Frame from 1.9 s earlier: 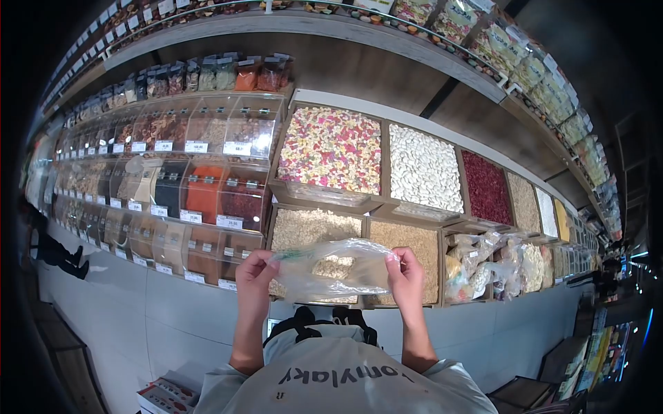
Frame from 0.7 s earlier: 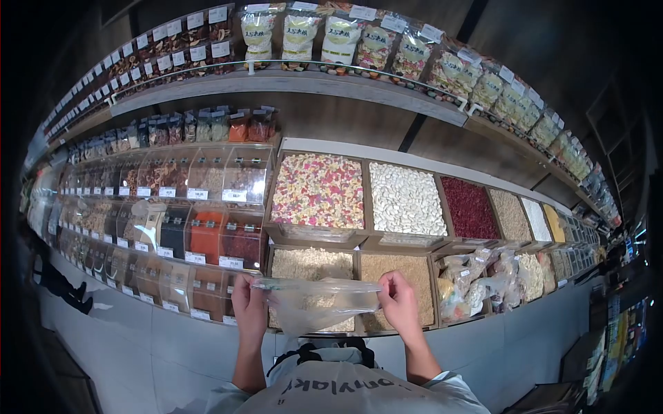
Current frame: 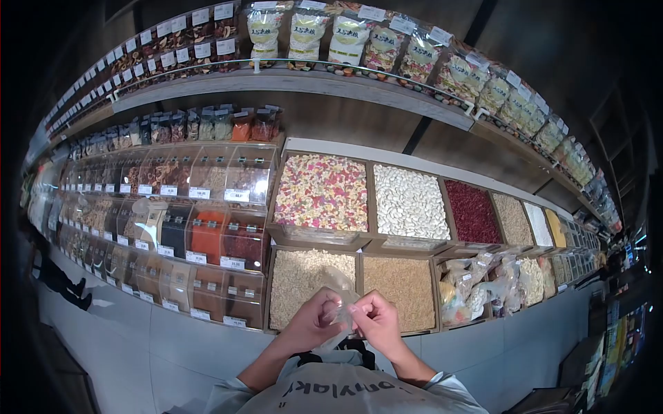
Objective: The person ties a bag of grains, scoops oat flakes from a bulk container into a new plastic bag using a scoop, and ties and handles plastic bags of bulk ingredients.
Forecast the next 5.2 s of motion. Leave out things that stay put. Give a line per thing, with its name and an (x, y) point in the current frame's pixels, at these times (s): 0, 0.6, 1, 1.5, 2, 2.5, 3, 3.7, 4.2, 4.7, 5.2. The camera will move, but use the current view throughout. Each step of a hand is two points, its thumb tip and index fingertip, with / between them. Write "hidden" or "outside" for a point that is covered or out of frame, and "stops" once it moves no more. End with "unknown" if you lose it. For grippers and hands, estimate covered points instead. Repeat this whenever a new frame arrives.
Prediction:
clear plastic bag of oat flakes: (343, 319) (333, 333) (333, 311) (336, 315) (336, 313) (352, 296) (308, 331) (341, 307) (334, 343) (382, 351) (425, 358)
left hand: (339, 316)/(329, 307) (347, 312)/(346, 306) (299, 272)/(317, 249) (350, 315)/(347, 292) (266, 242)/(290, 241) (354, 343)/(358, 297) (344, 317)/(346, 311) (341, 322)/(347, 322) (342, 338)/(349, 334) (385, 354)/(394, 337) (423, 345)/(425, 339)
right hand: (351, 306)/(358, 309) (327, 343)/(331, 298) (327, 317)/(328, 303) (333, 313)/(327, 309) (333, 320)/(332, 319) (350, 298)/(344, 296) (326, 334)/(317, 321) (338, 361)/(315, 333) (360, 341)/(345, 311) (397, 338)/(395, 337) (426, 348)/(430, 342)

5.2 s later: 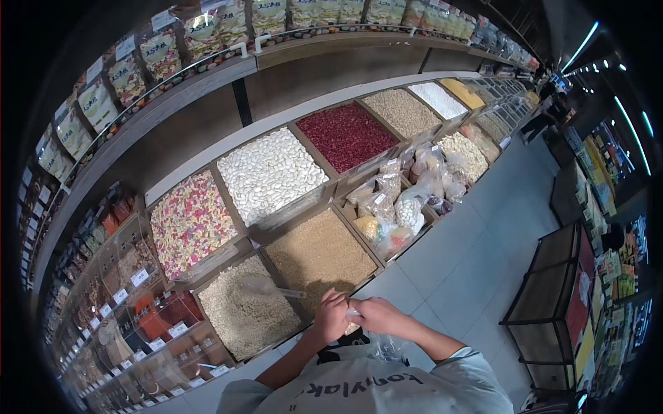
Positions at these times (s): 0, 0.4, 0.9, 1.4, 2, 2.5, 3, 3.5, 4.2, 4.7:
clear plastic bag of oat flakes: (360, 326) (431, 320) (454, 274) (461, 272) (460, 247) (448, 213) (479, 217) (486, 205) (493, 208) (494, 214)
left hand: (351, 313)/(350, 306) (409, 298)/(405, 294) (437, 268)/(444, 276) (446, 264)/(459, 269) (444, 232)/(453, 236) (424, 203)/(438, 204) (466, 214)/(480, 224) (469, 199)/(474, 201) (486, 210)/(482, 205) (482, 208)/(483, 207)
right hand: (351, 319)/(353, 308) (414, 295)/(415, 298) (460, 284)/(457, 278) (476, 276)/(476, 270) (465, 233)/(464, 229) (465, 207)/(467, 202) (489, 203)/(488, 197) (500, 201)/(498, 197) stops

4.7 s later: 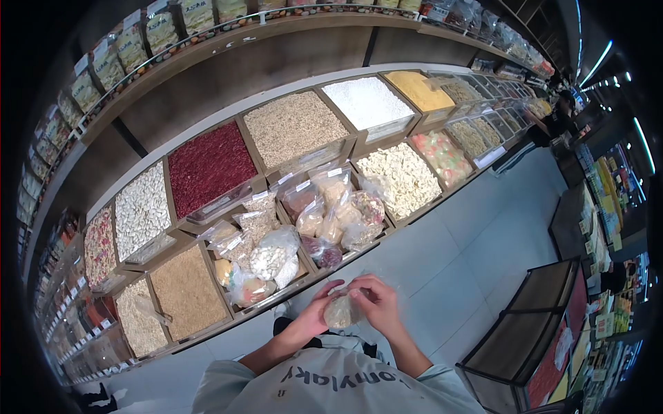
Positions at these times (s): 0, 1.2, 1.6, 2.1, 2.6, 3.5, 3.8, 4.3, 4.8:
clear plastic bag of oat flakes: (342, 308) (334, 299) (325, 282) (329, 290) (294, 299) (240, 272) (237, 249) (236, 274) (236, 274)
left hand: (333, 290)/(341, 287) (323, 294)/(336, 286) (322, 287)/(306, 275) (318, 306)/(319, 295) (283, 298)/(277, 278) (245, 280)/(221, 258) (260, 255)/(227, 234) (390, 220)/(373, 197) (382, 209)/(364, 190)
right hand: (353, 293)/(352, 287) (357, 297)/(359, 288) (337, 300)/(327, 292) (348, 288)/(320, 283) (291, 292)/(287, 282) (282, 297)/(284, 279) (356, 280)/(356, 263) (438, 268)/(439, 258) (427, 245)/(427, 235)

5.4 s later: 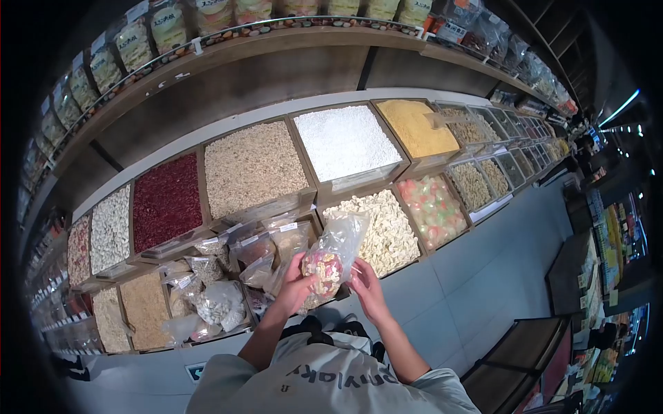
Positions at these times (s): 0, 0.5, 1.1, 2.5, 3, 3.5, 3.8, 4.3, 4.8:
clear plastic bag for colorful cereal mix: (329, 261) (361, 252) (357, 263) (344, 256) (329, 268) (276, 335) (187, 356) (105, 340) (86, 325)
left hand: (316, 278)/(312, 252) (305, 257)/(329, 256) (367, 297)/(370, 272) (315, 276)/(313, 271) (296, 319)/(305, 299) (218, 348)/(229, 352) (170, 378)/(174, 372) (100, 364)/(105, 355) (73, 335)/(77, 331)
right hand: (352, 276)/(352, 264) (380, 269)/(380, 252) (376, 282)/(375, 273) (344, 273)/(338, 266) (327, 296)/(322, 295) (315, 375)/(309, 363) (178, 401)/(172, 388) (111, 366)/(109, 356) (98, 355)/(96, 343)

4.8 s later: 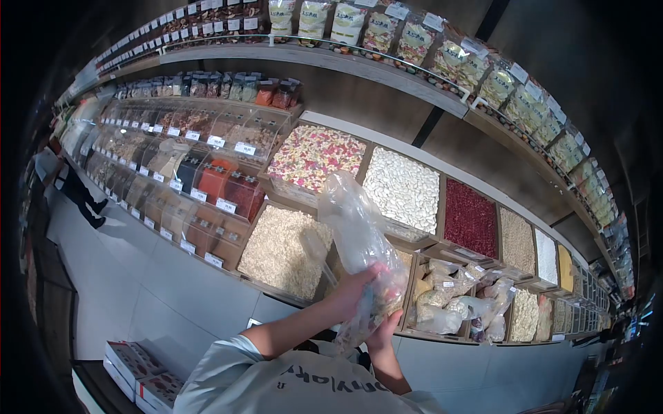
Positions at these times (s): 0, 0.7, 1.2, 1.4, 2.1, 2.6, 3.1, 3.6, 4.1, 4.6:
clear plastic bag for colorful cereal mix: (365, 259) (359, 190) (344, 166) (339, 159) (323, 172) (324, 177) (322, 153) (318, 139) (312, 139) (299, 145)
left hand: (376, 266)/(382, 265) (333, 173)/(346, 177) (325, 183)/(340, 187) (323, 180)/(337, 184) (327, 187)/(338, 191) (325, 198)/(332, 202) (326, 182)/(335, 187) (322, 168)/(331, 173) (317, 160)/(333, 163) (313, 157)/(331, 157)
right hand: (400, 311)/(374, 289) (375, 213)/(388, 206) (356, 171)/(370, 169) (355, 159)/(371, 155) (348, 145)/(349, 151) (331, 166)/(339, 170) (350, 112)/(355, 117) (359, 96)/(360, 103) (352, 105)/(355, 109) (315, 165)/(310, 150)

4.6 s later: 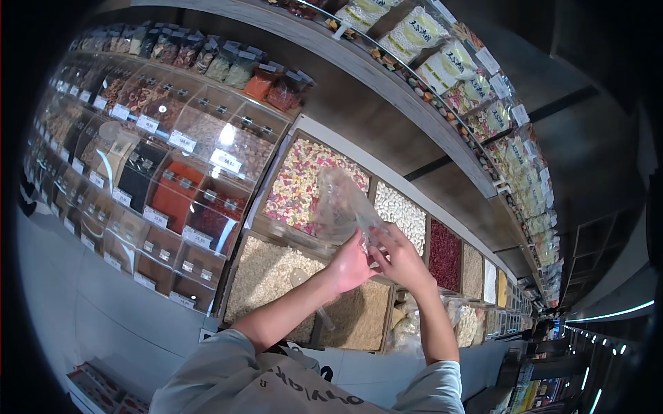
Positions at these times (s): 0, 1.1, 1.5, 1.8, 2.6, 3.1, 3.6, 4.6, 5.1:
clear plastic bag for colorful cereal mix: (345, 210) (363, 197) (368, 198) (366, 201) (398, 203) (442, 220) (433, 298) (454, 372) (424, 362)
left hand: (361, 228)/(382, 233) (340, 229)/(360, 241) (333, 230)/(347, 239) (334, 225)/(344, 237) (332, 224)/(347, 233) (330, 222)/(336, 230) (389, 304)/(401, 294) (430, 382)/(428, 381) (406, 352)/(413, 343)
right hand: (378, 253)/(373, 233) (411, 199)/(412, 201) (416, 192)/(418, 196) (416, 196)/(416, 202) (468, 191)/(462, 189) (503, 276)/(501, 274) (464, 370)/(465, 367) outside/(447, 412) (448, 388)/(443, 375)

